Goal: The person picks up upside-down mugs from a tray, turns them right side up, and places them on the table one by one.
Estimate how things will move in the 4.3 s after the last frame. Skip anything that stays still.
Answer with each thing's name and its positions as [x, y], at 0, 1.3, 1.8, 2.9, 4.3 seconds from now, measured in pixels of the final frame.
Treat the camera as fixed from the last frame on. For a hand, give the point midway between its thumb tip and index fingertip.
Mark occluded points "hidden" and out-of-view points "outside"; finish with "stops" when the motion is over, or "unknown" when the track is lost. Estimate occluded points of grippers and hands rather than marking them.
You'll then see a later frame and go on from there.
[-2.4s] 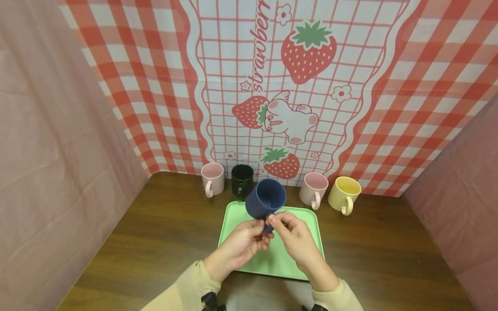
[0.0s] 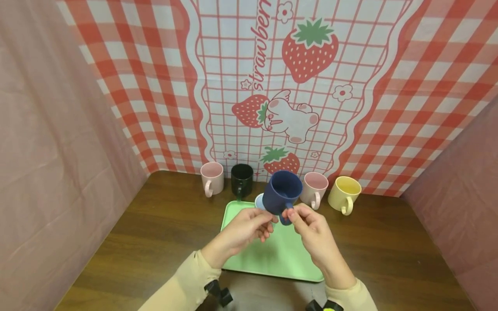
dark blue mug: [282, 193] [286, 174] [286, 174] [281, 180] [281, 181]
light blue mug with white interior: [261, 203] [261, 203] [261, 203] [269, 211] hidden
left hand: [279, 219] [267, 201] [268, 203] [269, 208] unknown
right hand: [291, 213] [295, 185] [292, 185] [285, 193] [287, 193]

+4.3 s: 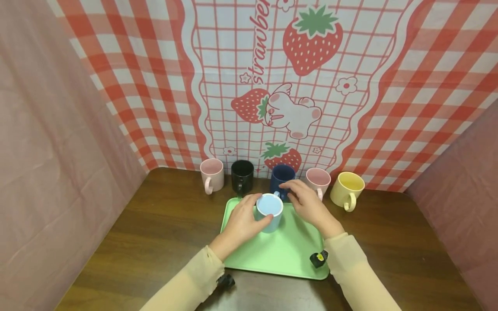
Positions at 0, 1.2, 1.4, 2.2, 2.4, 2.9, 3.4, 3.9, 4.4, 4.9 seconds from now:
light blue mug with white interior: hidden [272, 219] [272, 220] [273, 224] [272, 224] [272, 225] [278, 210] [283, 196] [283, 191] [283, 190]
right hand: [289, 190] [288, 204] [289, 207] [292, 214] [292, 215] [294, 213] [299, 217] [286, 216] [281, 216] [280, 213]

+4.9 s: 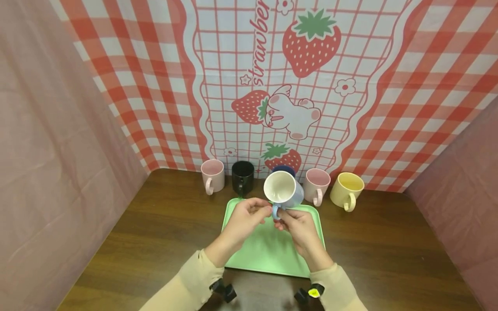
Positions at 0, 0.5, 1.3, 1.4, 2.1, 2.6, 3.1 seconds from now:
light blue mug with white interior: [283, 190] [280, 191] [274, 190] [274, 190] [233, 168] [183, 160] [182, 169]
left hand: [276, 207] [280, 211] [277, 210] [277, 210] [235, 187] [188, 172] [186, 176]
right hand: [280, 213] [276, 215] [275, 217] [275, 217] [294, 217] [317, 227] [329, 229]

